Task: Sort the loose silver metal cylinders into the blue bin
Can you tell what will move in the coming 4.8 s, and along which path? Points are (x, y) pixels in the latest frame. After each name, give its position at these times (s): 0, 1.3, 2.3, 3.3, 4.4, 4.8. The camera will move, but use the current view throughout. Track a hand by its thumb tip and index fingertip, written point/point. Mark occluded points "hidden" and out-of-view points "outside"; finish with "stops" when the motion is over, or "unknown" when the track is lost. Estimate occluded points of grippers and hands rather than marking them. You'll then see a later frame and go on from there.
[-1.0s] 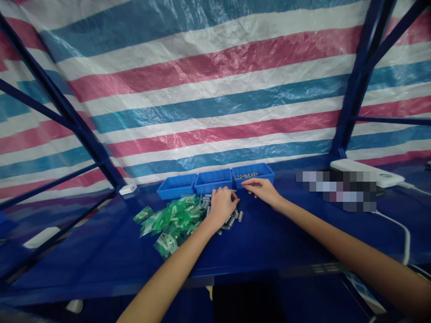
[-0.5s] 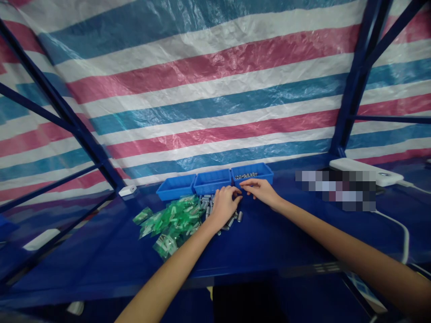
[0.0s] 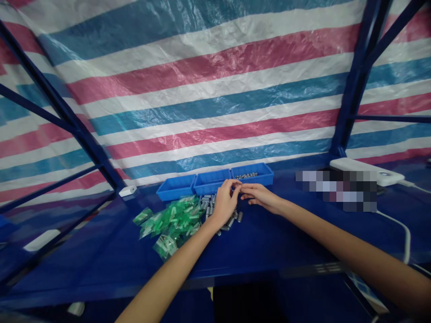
small silver metal cylinder: (238, 183) (239, 182) (240, 181) (240, 182) (246, 175) hidden
left hand: (240, 186)/(242, 185) (238, 184)/(241, 182) (238, 183)/(238, 180) (238, 185)/(241, 181) (238, 201)/(238, 201) (240, 191)/(240, 186)
right hand: (239, 190)/(234, 189) (239, 186)/(235, 183) (241, 184)/(238, 181) (241, 185)/(238, 178) (247, 178)/(245, 170) (240, 188)/(236, 187)

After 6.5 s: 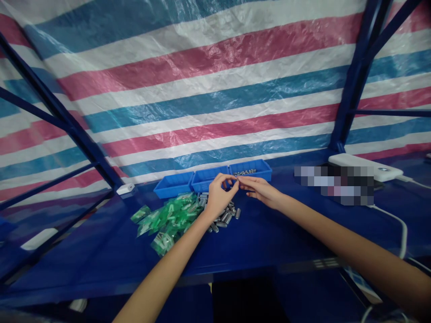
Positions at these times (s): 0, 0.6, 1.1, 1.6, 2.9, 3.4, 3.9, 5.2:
small silver metal cylinder: hidden hidden hidden hidden hidden (232, 187) (231, 179) (233, 176)
left hand: (237, 183)/(237, 180) (237, 185)/(239, 183) (236, 186)/(238, 183) (235, 185)/(236, 181) (230, 190)/(234, 188) (230, 189)/(231, 190) (231, 181)/(232, 182) (225, 187)/(224, 184)

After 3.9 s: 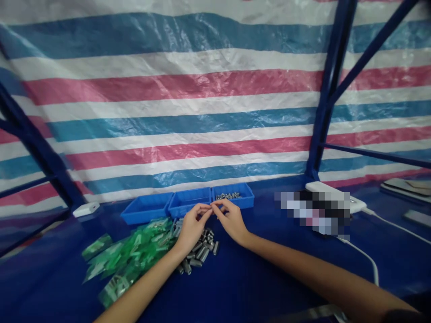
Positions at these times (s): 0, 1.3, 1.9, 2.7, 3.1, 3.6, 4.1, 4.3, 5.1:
small silver metal cylinder: hidden hidden hidden (206, 208) (209, 212) (210, 211) (213, 211) (213, 209) (216, 206)
left hand: (212, 210)/(212, 210) (205, 215)/(204, 211) (204, 220)/(207, 223) (205, 211)/(209, 207) (209, 211)/(213, 210) (209, 210)/(215, 210) (214, 215)/(217, 209) (212, 212)/(215, 208) (209, 219)/(213, 215)
right hand: (214, 207)/(211, 207) (215, 208)/(214, 205) (218, 206)/(218, 202) (212, 220)/(210, 214) (210, 220)/(210, 216) (212, 215)/(212, 212) (214, 212)/(214, 209) stops

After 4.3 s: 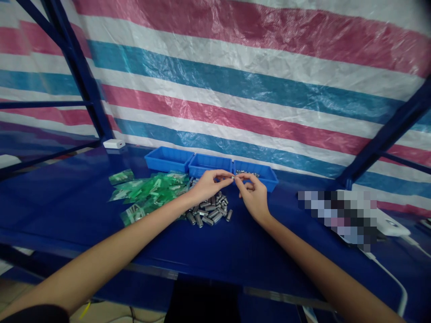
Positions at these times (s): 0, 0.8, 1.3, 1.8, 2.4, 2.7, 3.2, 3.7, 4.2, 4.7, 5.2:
small silver metal cylinder: hidden hidden hidden hidden (225, 184) (230, 174) (232, 177) (234, 177) hidden hidden hidden
left hand: (232, 180)/(235, 178) (226, 186)/(228, 185) (221, 186)/(220, 185) (219, 188)/(220, 191) (223, 186)/(226, 184) (230, 176)/(232, 173) (233, 177)/(234, 174) (233, 181)/(235, 178) (226, 185)/(227, 183) (225, 184)/(226, 179) (225, 183)/(227, 177)
right hand: (237, 179)/(237, 178) (237, 179)/(238, 179) (238, 180)/(235, 175) (235, 184)/(229, 182) (235, 186)/(229, 183) (228, 189)/(229, 182) (232, 183)/(234, 181) (237, 180)/(235, 178) (235, 184)/(233, 180) (227, 204)/(223, 195) (226, 201)/(222, 194)

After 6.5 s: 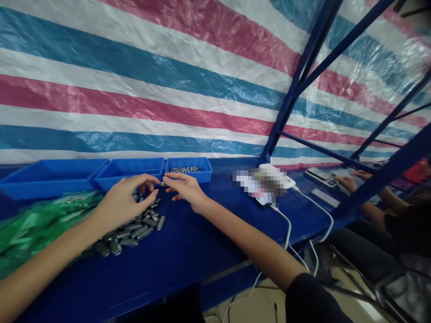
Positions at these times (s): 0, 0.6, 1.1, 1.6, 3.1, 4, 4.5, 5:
small silver metal cylinder: (162, 184) (157, 185) (154, 182) (155, 183) (185, 163) hidden hidden hidden
small silver metal cylinder: hidden hidden hidden hidden hidden (156, 201) (171, 174) (166, 175)
left hand: (158, 192)/(158, 185) (156, 189)/(158, 185) (151, 186)/(154, 182) (151, 186)/(154, 185) (155, 191)/(153, 191) (149, 179)/(149, 186) (170, 168)/(167, 181) (160, 172)/(166, 187)
right hand: (162, 179)/(162, 176) (158, 183)/(155, 177) (156, 182)/(154, 177) (153, 186)/(151, 177) (187, 165)/(182, 161) (161, 204)/(155, 202) (173, 179)/(171, 177) (171, 177)/(172, 171)

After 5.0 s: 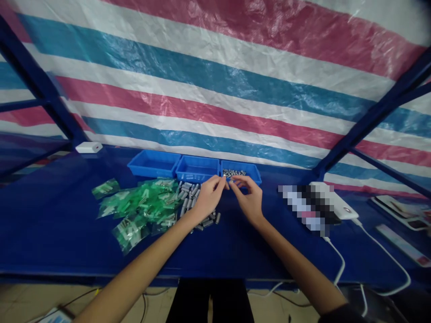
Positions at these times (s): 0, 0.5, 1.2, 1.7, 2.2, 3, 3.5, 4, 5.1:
left hand: (226, 177)/(227, 189) (206, 163)/(212, 174) (222, 183)/(218, 190) (225, 186)/(225, 189) (227, 188)/(225, 188) (211, 173)/(212, 176) (216, 181)/(216, 186) (222, 189)/(223, 193) (222, 189)/(224, 187)
right hand: (233, 183)/(233, 177) (227, 190)/(224, 181) (214, 200)/(215, 201) (230, 186)/(229, 178) (230, 185)/(232, 175) (222, 194)/(220, 184) (215, 205)/(209, 203) (216, 203)/(214, 202) (227, 190)/(227, 182)

